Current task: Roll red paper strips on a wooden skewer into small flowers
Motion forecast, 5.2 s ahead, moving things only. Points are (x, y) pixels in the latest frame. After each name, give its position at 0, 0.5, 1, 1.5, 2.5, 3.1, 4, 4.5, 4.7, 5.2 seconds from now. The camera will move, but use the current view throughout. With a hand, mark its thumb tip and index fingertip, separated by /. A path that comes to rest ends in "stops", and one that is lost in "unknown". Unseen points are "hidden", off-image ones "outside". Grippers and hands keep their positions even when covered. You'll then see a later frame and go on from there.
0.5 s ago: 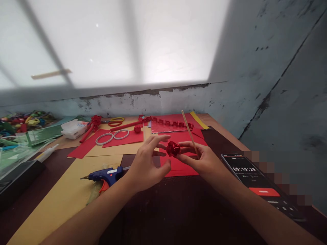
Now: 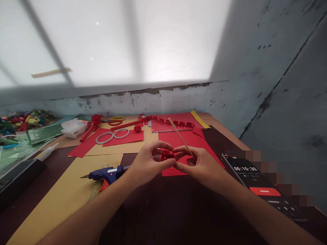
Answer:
small red paper flower: (168, 155) (165, 154) (165, 154) (162, 151) (159, 147) (161, 146) (161, 147) (165, 153) (166, 156) (166, 156)
wooden skewer: (182, 141) (192, 133) (196, 130) (188, 143) (181, 158) (183, 159) (185, 158) (187, 154) (189, 155) (190, 152)
left hand: (177, 159)/(175, 151) (172, 151)/(165, 146) (169, 151)/(164, 147) (165, 150)/(166, 144) (165, 144)/(162, 141) (164, 144)/(163, 139) (166, 143)/(166, 144) (167, 146)/(168, 147) (168, 149)/(168, 150) (167, 152)/(167, 151)
right hand: (172, 162)/(170, 153) (195, 137)/(183, 144) (193, 139)/(186, 138) (190, 149)/(189, 144) (179, 155)/(175, 156) (176, 158)/(176, 160) (178, 156)/(175, 158) (182, 152)/(176, 152) (182, 152)/(177, 155) (185, 151)/(180, 148)

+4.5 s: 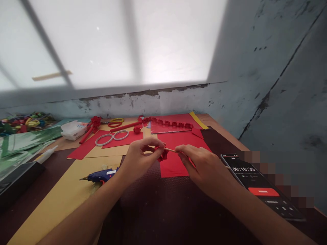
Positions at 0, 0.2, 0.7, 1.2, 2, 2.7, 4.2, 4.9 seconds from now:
small red paper flower: (163, 154) (164, 157) (165, 157) (170, 157) (173, 163) (175, 164) stops
wooden skewer: (185, 154) (187, 156) (188, 153) (196, 138) (199, 136) (203, 139) (193, 131) (192, 131)
left hand: (166, 147)/(166, 148) (166, 150)/(166, 151) (165, 153)/(165, 152) (172, 153)/(170, 153) (171, 160)/(174, 160) stops
right hand: (180, 153)/(174, 153) (180, 153)/(175, 156) (183, 152)/(178, 149) (172, 157)/(169, 151) (177, 159)/(175, 158) (177, 160)/(173, 158) (178, 159)/(177, 159) (178, 159)/(177, 161)

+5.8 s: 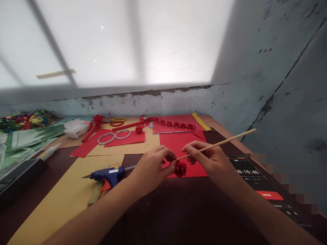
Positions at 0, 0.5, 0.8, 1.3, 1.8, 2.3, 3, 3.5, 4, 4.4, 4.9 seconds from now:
small red paper flower: (180, 169) (174, 161) (173, 158) (173, 155) (172, 153) (178, 159) (178, 154) (177, 161) (179, 166) stops
wooden skewer: (215, 145) (216, 179) (210, 187) (203, 189) (185, 195) (181, 200) (178, 198) (179, 192) (193, 176) (205, 151) (204, 155)
left hand: (175, 161)/(175, 163) (173, 154)/(170, 157) (173, 152)/(174, 155) (171, 149)/(176, 156) (169, 149)/(170, 157) (176, 158)/(174, 161) (174, 153)/(173, 158) (165, 146)/(165, 145) (171, 151)/(169, 154) (179, 165)/(177, 154) (179, 174)/(183, 173)
right hand: (186, 146)/(184, 156) (178, 162)/(178, 162) (178, 164)/(175, 162) (178, 165)/(173, 162) (177, 170)/(163, 166) (178, 156)/(173, 146) (177, 157)/(177, 146) (180, 165)/(180, 160) (181, 157)/(178, 158) (193, 143)/(187, 144) (190, 150)/(186, 153)

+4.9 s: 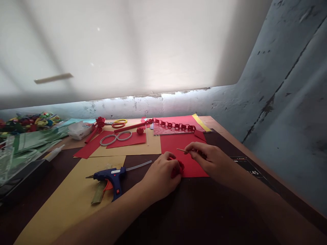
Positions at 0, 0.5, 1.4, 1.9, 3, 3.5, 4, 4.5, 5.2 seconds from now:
small red paper flower: (179, 168) (173, 160) (175, 161) (174, 162) (175, 163) (175, 162) (175, 162) (172, 160) (173, 169)
wooden skewer: (203, 156) (203, 159) (200, 157) (201, 157) (202, 155) (202, 155) (202, 155) (203, 155) (205, 162)
left hand: (180, 175)/(183, 173) (173, 166)/(178, 166) (175, 165)/(178, 166) (176, 163)/(178, 167) (175, 162)/(177, 166) (181, 165)/(176, 167) (181, 165)/(177, 166) (175, 165)/(175, 167) (177, 172)/(175, 179)
right hand: (190, 150)/(185, 154) (183, 161)/(189, 168) (181, 163)/(177, 165) (181, 164)/(175, 161) (181, 158)/(182, 162) (180, 158)/(182, 161) (183, 154)/(185, 161) (183, 154)/(185, 162) (184, 167)/(190, 176)

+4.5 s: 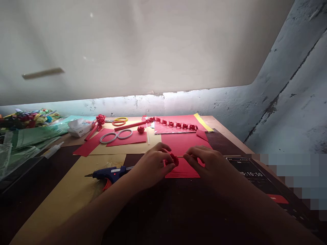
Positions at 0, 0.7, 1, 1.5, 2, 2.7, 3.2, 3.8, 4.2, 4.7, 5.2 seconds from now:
small red paper flower: (173, 161) (174, 169) (174, 169) (174, 169) (174, 169) (172, 173) (170, 167) (170, 173) stops
wooden skewer: (205, 156) (208, 163) (205, 168) (201, 171) (202, 170) (198, 164) (198, 160) (197, 163) (197, 161) (197, 163) (196, 160)
left hand: (176, 165)/(176, 167) (178, 173)/(176, 180) (177, 172)/(174, 180) (176, 173)/(173, 180) (174, 176)/(172, 184) (176, 177)/(170, 181) (176, 172)/(172, 175) (173, 171)/(176, 176) (174, 173)/(174, 176) (175, 173)/(174, 176) (173, 168)/(173, 175)
right hand: (185, 154)/(187, 162) (185, 167)/(192, 177) (186, 175)/(192, 185) (181, 175)/(187, 184) (179, 174)/(186, 183) (178, 171)/(178, 177) (179, 168)/(177, 172) (179, 171)/(176, 173) (178, 172)/(173, 171) (178, 170)/(175, 169) (179, 168)/(176, 169)

